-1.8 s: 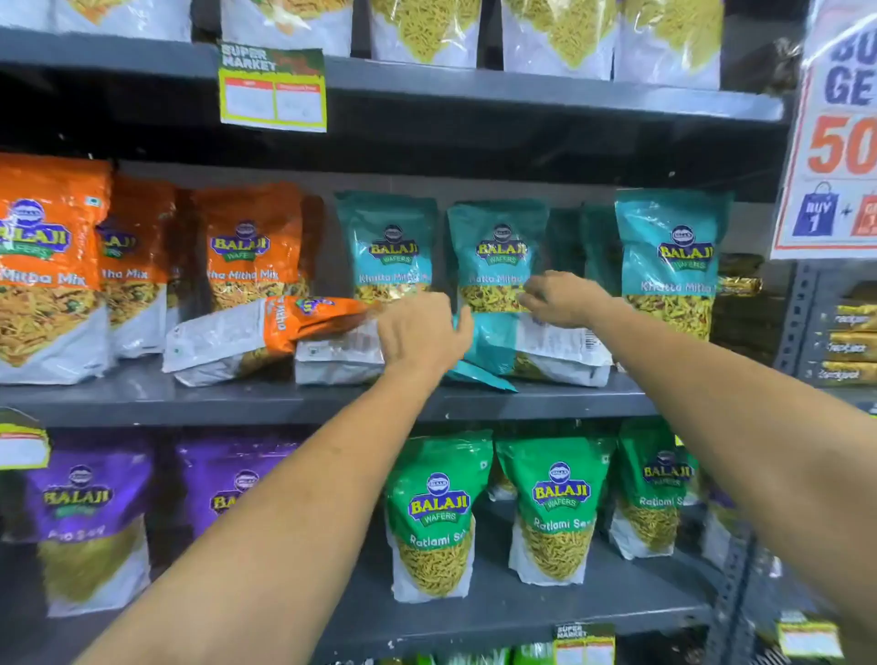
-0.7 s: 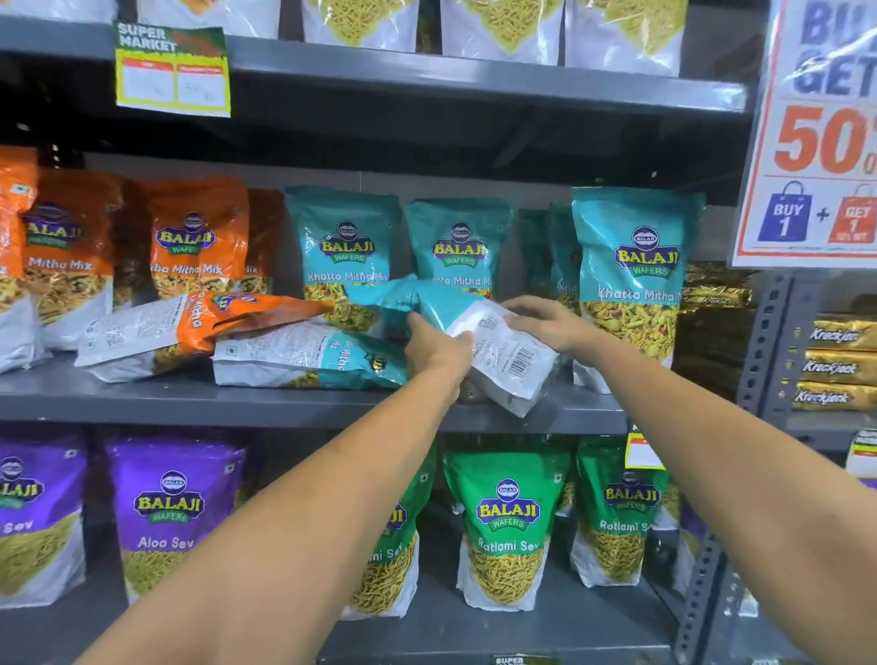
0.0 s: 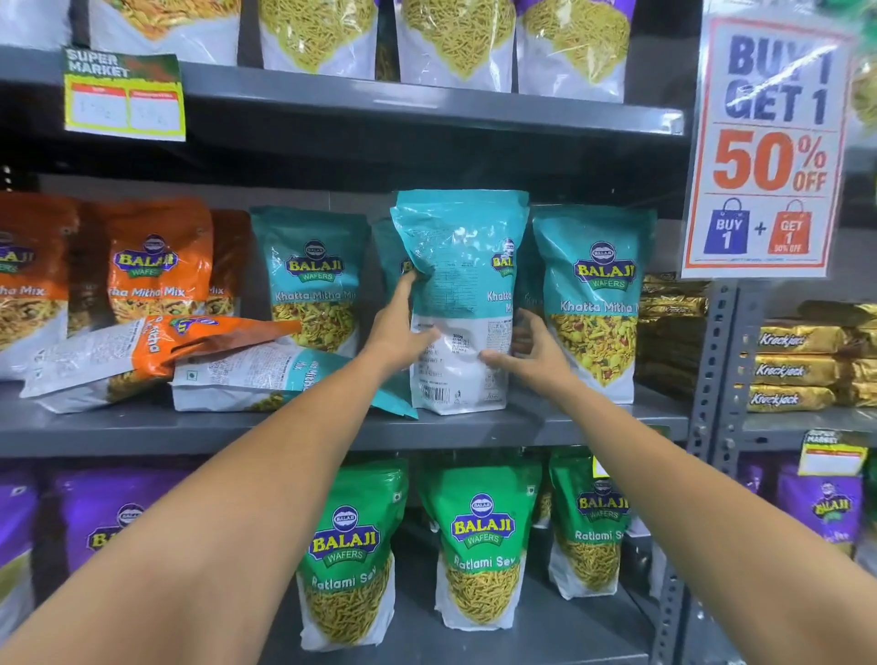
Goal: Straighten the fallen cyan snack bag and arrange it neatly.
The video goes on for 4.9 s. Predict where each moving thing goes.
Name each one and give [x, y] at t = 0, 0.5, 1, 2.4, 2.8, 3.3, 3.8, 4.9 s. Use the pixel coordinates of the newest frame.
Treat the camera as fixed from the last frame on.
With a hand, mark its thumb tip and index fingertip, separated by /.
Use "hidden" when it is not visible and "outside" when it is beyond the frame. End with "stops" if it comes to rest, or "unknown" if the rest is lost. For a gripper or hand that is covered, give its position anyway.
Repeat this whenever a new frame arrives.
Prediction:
cyan Balaji snack bag: [277, 378] [277, 378] [277, 378] [277, 378] [277, 378] [277, 378] [319, 384] [306, 343]
left hand: [439, 330]/[416, 271] [443, 335]/[414, 291] [439, 336]/[413, 301] [449, 331]/[415, 310] [446, 342]/[414, 317] [426, 336]/[417, 328] [329, 331]/[312, 336] [269, 306]/[277, 309]
right hand: [483, 350]/[517, 309] [491, 341]/[509, 311] [494, 328]/[505, 307] [500, 353]/[505, 340] [504, 362]/[508, 348] [503, 355]/[520, 356] [340, 378]/[359, 416] [309, 319]/[343, 303]

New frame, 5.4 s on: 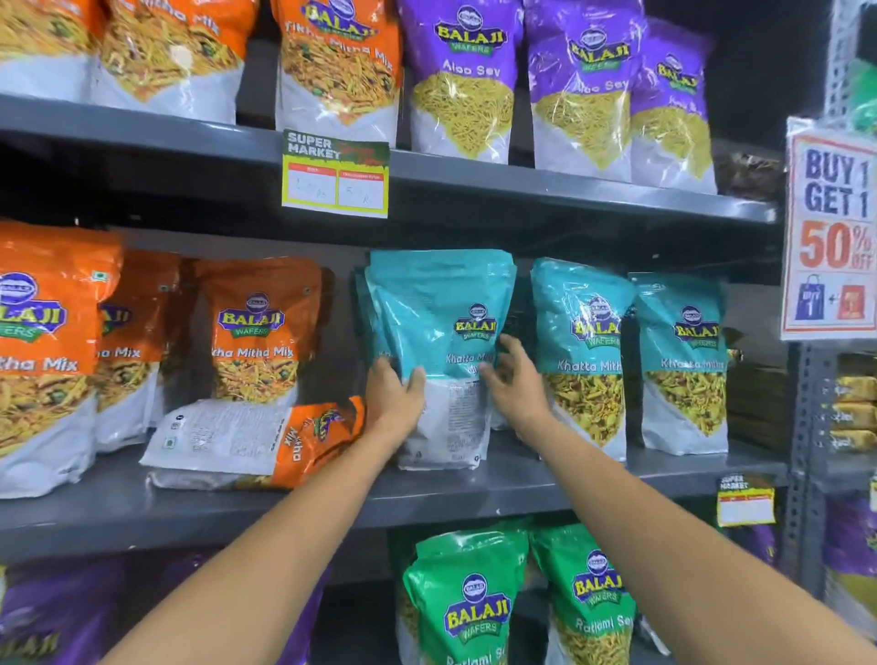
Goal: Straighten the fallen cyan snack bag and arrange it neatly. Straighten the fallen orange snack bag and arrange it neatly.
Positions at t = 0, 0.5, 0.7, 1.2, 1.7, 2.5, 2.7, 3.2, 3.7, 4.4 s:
orange Balaji snack bag: [263, 443] [263, 443] [263, 443] [263, 443] [263, 443] [263, 443] [263, 443] [263, 443] [286, 449] [279, 440]
left hand: [417, 366]/[394, 366] [422, 379]/[419, 365] [423, 378]/[419, 365] [475, 376]/[432, 363] [433, 387]/[418, 366] [430, 386]/[422, 370] [432, 385]/[418, 371] [311, 392]/[314, 398] [284, 413]/[266, 414] [242, 393]/[241, 404]
right hand: [476, 365]/[494, 336] [465, 398]/[482, 372] [473, 395]/[474, 385] [467, 421]/[485, 392] [470, 406]/[491, 383] [467, 419]/[480, 395] [466, 417]/[488, 394] [414, 423]/[447, 458] [301, 453]/[324, 480] [250, 426]/[305, 422]

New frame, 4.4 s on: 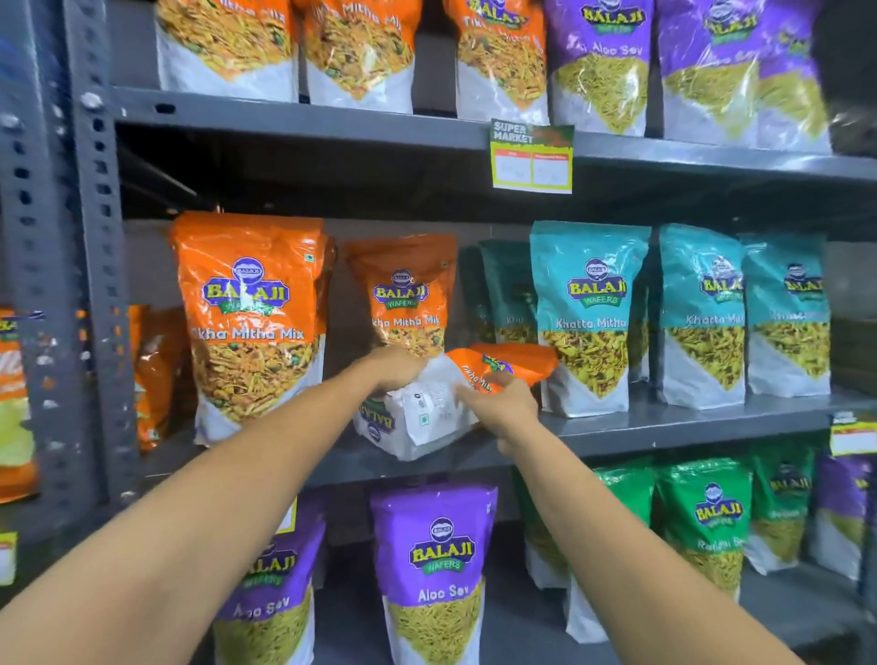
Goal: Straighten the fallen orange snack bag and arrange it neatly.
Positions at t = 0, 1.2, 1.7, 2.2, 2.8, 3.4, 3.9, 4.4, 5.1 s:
orange Balaji snack bag: [445, 395] [436, 336] [440, 340] [427, 341] [426, 339] [424, 340] [415, 327] stops
left hand: [428, 354]/[414, 365] [430, 377]/[387, 359] [420, 376]/[407, 360] [458, 380]/[406, 365] [448, 372]/[394, 343] [445, 380]/[399, 343] [435, 379]/[399, 342] [435, 410]/[388, 368] [409, 412]/[386, 383]
right hand: [453, 379]/[481, 376] [454, 375]/[476, 334] [453, 373]/[469, 348] [448, 382]/[466, 361] [463, 347]/[475, 355] [362, 260]/[378, 245] [366, 223]/[373, 210] [452, 239]/[463, 245] [449, 388]/[456, 361]

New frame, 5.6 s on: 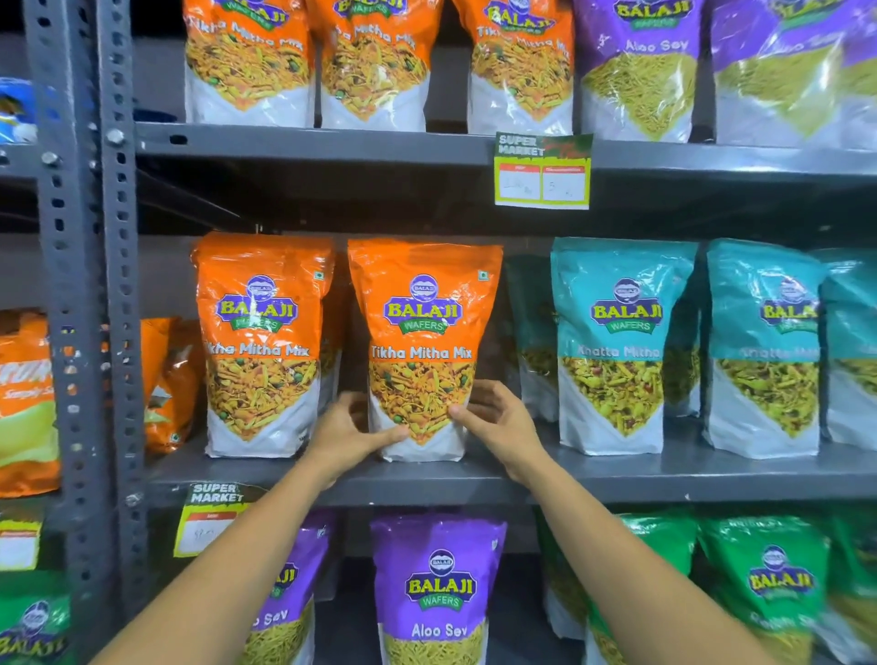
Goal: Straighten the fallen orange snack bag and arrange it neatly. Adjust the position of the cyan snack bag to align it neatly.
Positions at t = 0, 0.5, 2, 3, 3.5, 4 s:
cyan Balaji snack bag: [617, 347] [617, 347] [598, 348] [592, 346] stops
left hand: [409, 433]/[377, 402] [547, 427]/[523, 417] [564, 355]/[555, 355] [605, 427]/[541, 393] [601, 432]/[563, 398] [802, 432]/[706, 385]
right hand: [448, 408]/[464, 386] [635, 394]/[660, 378] [647, 356]/[639, 358] [632, 419]/[637, 396] [646, 422]/[680, 413] [802, 409]/[825, 386]

